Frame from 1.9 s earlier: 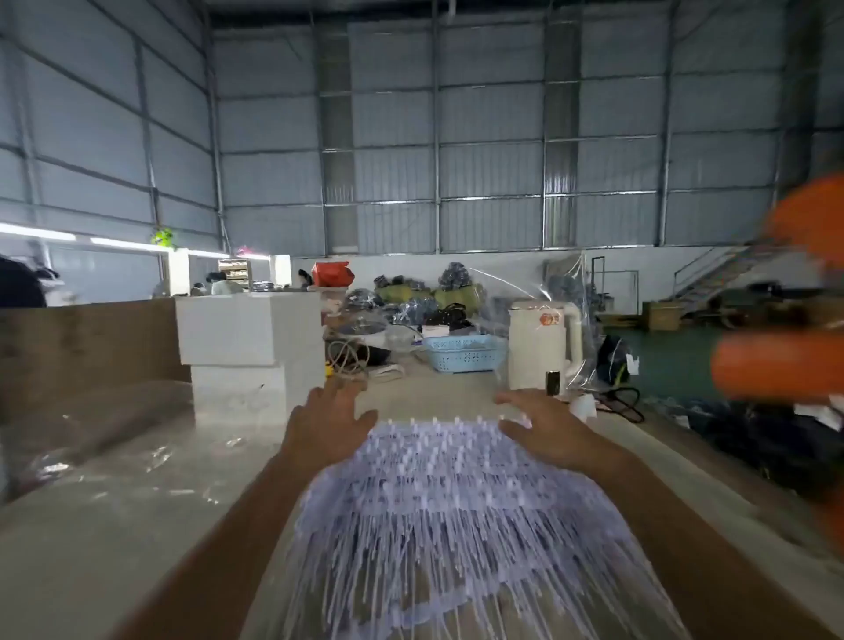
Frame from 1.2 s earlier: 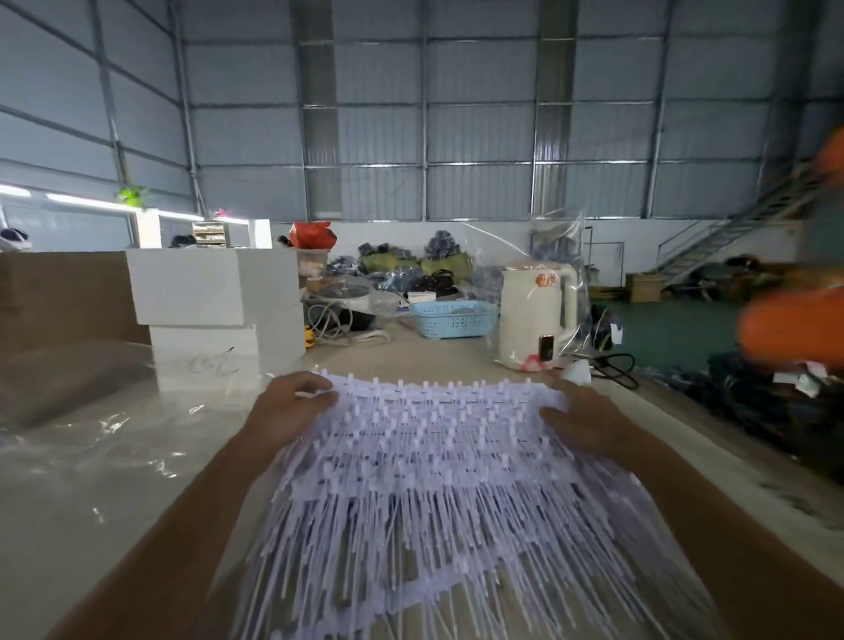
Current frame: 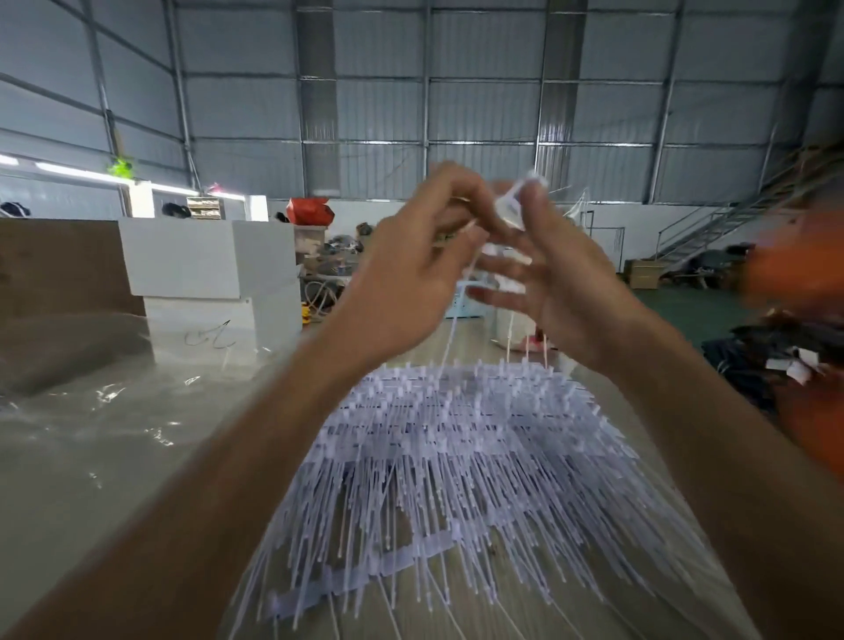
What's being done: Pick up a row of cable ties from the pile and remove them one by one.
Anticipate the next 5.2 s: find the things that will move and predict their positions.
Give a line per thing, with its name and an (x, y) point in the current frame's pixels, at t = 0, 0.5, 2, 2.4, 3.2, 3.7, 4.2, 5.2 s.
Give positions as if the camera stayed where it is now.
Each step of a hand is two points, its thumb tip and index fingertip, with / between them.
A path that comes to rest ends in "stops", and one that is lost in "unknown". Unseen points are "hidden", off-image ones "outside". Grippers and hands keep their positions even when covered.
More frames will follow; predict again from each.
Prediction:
row of white cable ties: (512, 211) (547, 121) (421, 204) (410, 345) (417, 330) (408, 325) (405, 310) (395, 293)
left hand: (479, 226)/(499, 203) (385, 129)/(382, 115) (403, 159)/(366, 196) (389, 363)/(387, 352) (426, 309)/(409, 343) (423, 303)/(403, 337) (407, 309)/(425, 322) (404, 279)/(398, 298)
right hand: (516, 192)/(478, 200) (537, 130)/(498, 96) (521, 213)/(508, 198) (480, 344)/(467, 327) (459, 332)/(458, 330) (451, 309)/(447, 305) (520, 245)/(486, 245) (453, 281)/(464, 295)

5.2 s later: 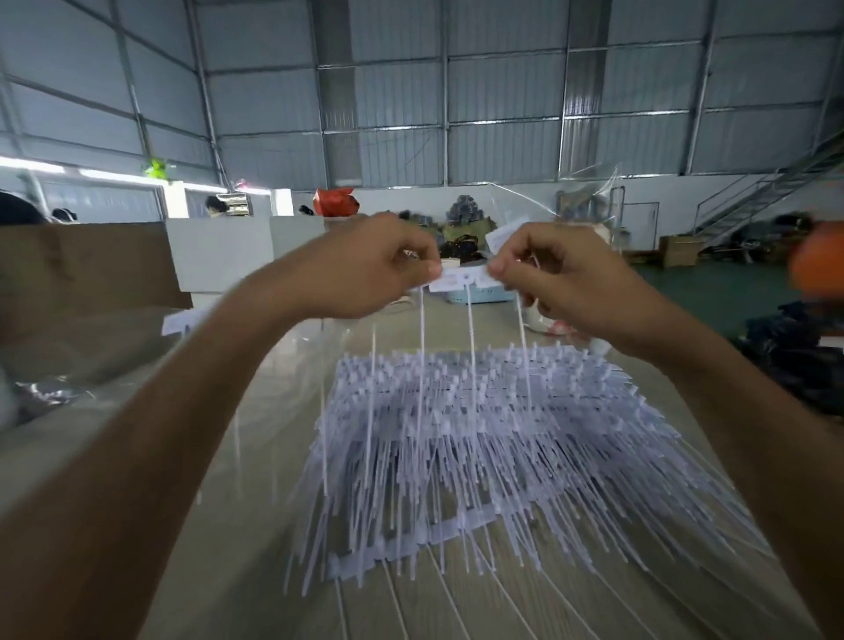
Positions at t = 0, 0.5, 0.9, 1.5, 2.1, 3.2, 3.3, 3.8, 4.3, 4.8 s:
row of white cable ties: (435, 281) (447, 285) (454, 278) (455, 296) (447, 286) (452, 282) (454, 282) (456, 287) (451, 285) (448, 281)
bunch of separate white cable ties: (506, 235) (497, 264) (508, 257) (500, 257) (492, 256) (519, 241) (512, 238) (503, 257) (503, 251) (516, 237)
left hand: (443, 267)/(438, 286) (465, 270)/(455, 292) (463, 262)/(449, 288) (467, 270)/(454, 309) (467, 259)/(444, 298) (451, 278)/(476, 272) (452, 279)/(471, 272) (470, 279)/(465, 277) (462, 258)/(445, 296) (462, 259)/(451, 285)
right hand: (490, 267)/(500, 281) (501, 281)/(511, 297) (507, 275)/(504, 292) (490, 291)/(493, 304) (493, 278)/(496, 285) (522, 255)/(508, 213) (521, 251)/(499, 255) (481, 291)/(485, 298) (493, 268)/(482, 270) (496, 266)/(487, 283)

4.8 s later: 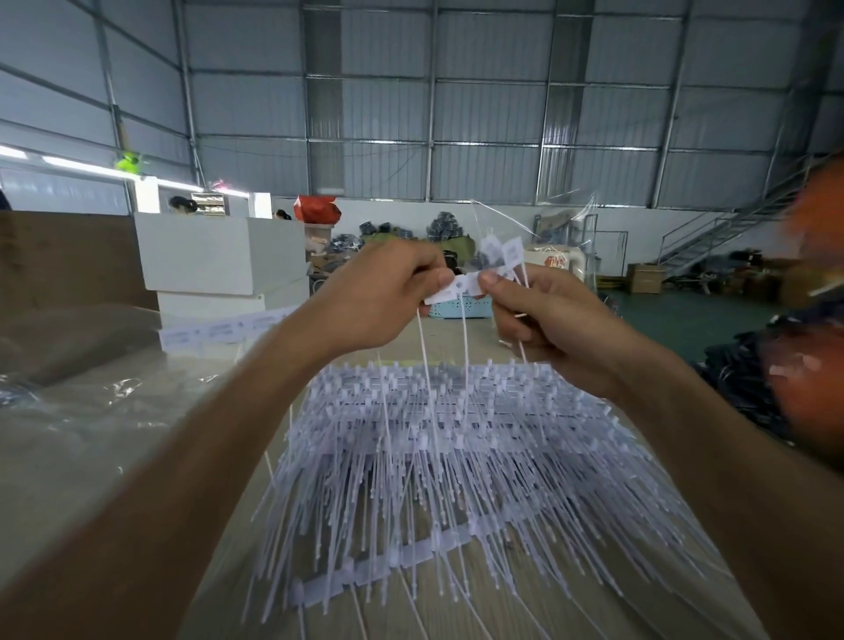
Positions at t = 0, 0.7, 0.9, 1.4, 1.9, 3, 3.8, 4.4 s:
row of white cable ties: (433, 293) (440, 301) (446, 298) (436, 307) (453, 299) (449, 290) (446, 287) (400, 292)
bunch of separate white cable ties: (502, 253) (482, 294) (484, 279) (491, 262) (525, 253) (512, 272) (535, 251) (523, 258)
left hand: (447, 272)/(436, 298) (456, 269)/(437, 307) (458, 271)/(440, 307) (463, 291)/(435, 314) (467, 296)/(481, 297) (449, 271)/(442, 304) (451, 262)/(444, 293) (444, 295)/(459, 297)
right hand: (482, 281)/(472, 297) (485, 300)/(495, 318) (473, 299)/(474, 284) (482, 273)/(506, 327) (498, 260)/(493, 313) (465, 300)/(477, 314) (488, 276)/(478, 309) (516, 273)/(507, 310)

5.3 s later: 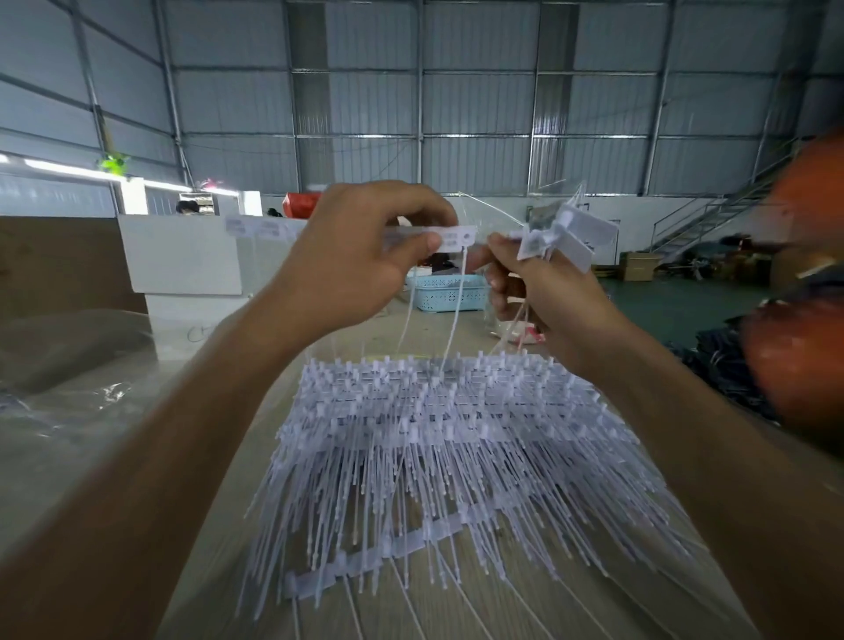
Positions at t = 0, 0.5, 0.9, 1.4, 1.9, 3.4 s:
row of white cable ties: (389, 236) (432, 226) (438, 272) (413, 257) (413, 260) (420, 289)
bunch of separate white cable ties: (561, 235) (563, 212) (515, 234) (522, 230) (475, 271) (539, 256)
left hand: (437, 233)/(453, 222) (436, 210)/(456, 201) (440, 268)/(451, 247) (424, 239)/(421, 248) (431, 225)/(416, 255) (427, 292)/(443, 299)
right hand: (491, 235)/(471, 269) (487, 214)/(473, 258) (463, 254)/(471, 281) (468, 245)/(480, 273) (449, 287)/(442, 268) (495, 250)/(471, 285)

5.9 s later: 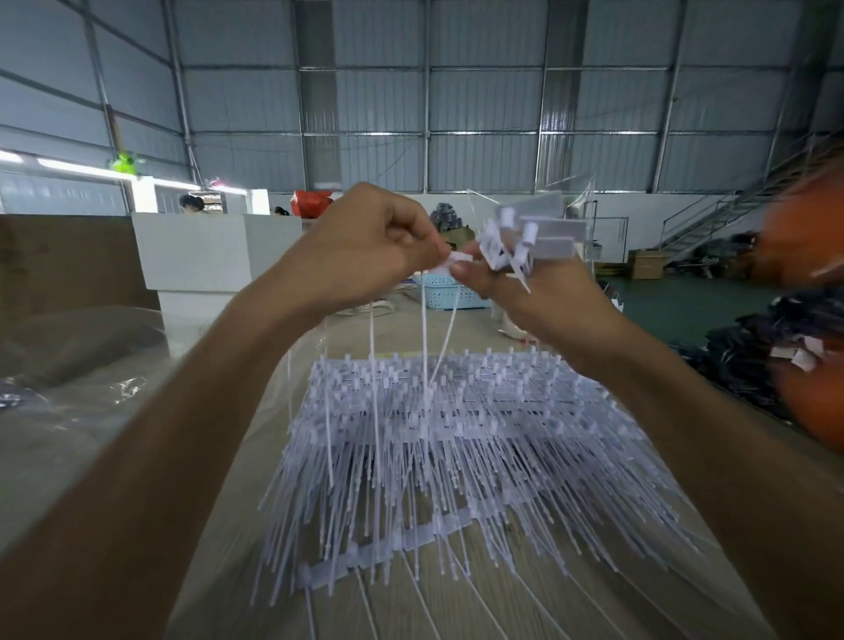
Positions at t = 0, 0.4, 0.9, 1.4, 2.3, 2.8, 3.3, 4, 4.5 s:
row of white cable ties: (422, 264) (428, 259) (433, 259) (444, 277) (443, 237) (428, 246) (423, 252) (388, 256) (430, 255)
bunch of separate white cable ties: (524, 239) (542, 233) (501, 252) (534, 231) (560, 208) (499, 248) (532, 235) (526, 230) (539, 223)
left hand: (444, 249)/(445, 261) (450, 237)/(447, 248) (464, 228)/(463, 246) (439, 277)/(473, 239) (446, 207)/(433, 250) (441, 213)/(422, 265) (449, 225)/(435, 261) (439, 214)/(398, 256) (426, 262)/(459, 262)
right hand: (458, 263)/(462, 254) (461, 264)/(457, 275) (466, 273)/(455, 282) (476, 244)/(483, 290) (477, 226)/(493, 251) (499, 251)/(471, 233) (466, 246)/(456, 267) (471, 246)/(464, 277) (476, 235)/(483, 241)

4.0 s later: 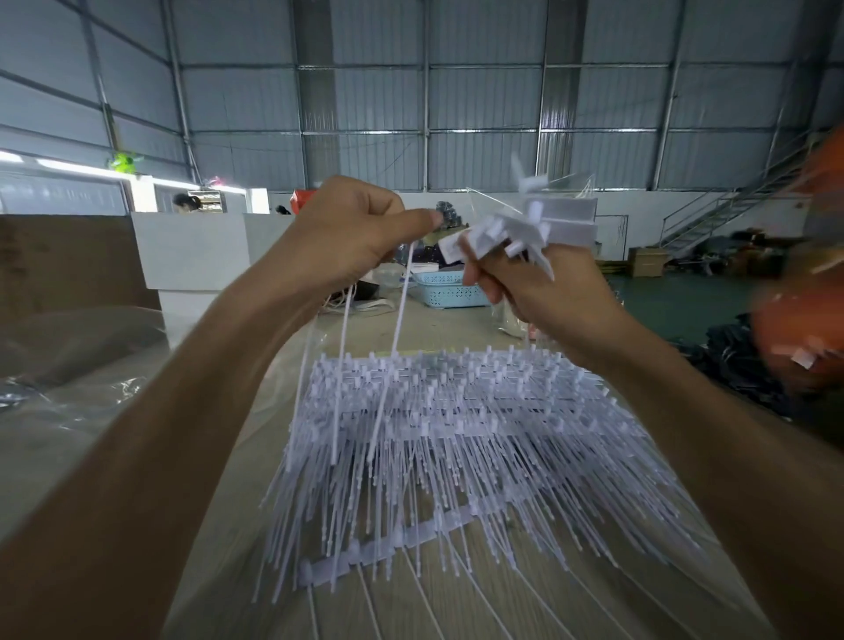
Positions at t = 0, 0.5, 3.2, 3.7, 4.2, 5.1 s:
row of white cable ties: (389, 253) (430, 252) (439, 261) (435, 275) (430, 276) (426, 225)
bunch of separate white cable ties: (526, 227) (539, 220) (512, 243) (483, 274) (488, 269) (528, 219)
left hand: (439, 211)/(398, 253) (427, 260)/(460, 260) (449, 261)/(457, 253) (439, 264)/(448, 265) (435, 279)/(435, 285) (436, 228)/(439, 220)
right hand: (471, 244)/(465, 274) (477, 233)/(483, 238) (489, 274)/(493, 309) (491, 314)/(474, 304) (492, 306)/(480, 299) (467, 238)/(462, 259)

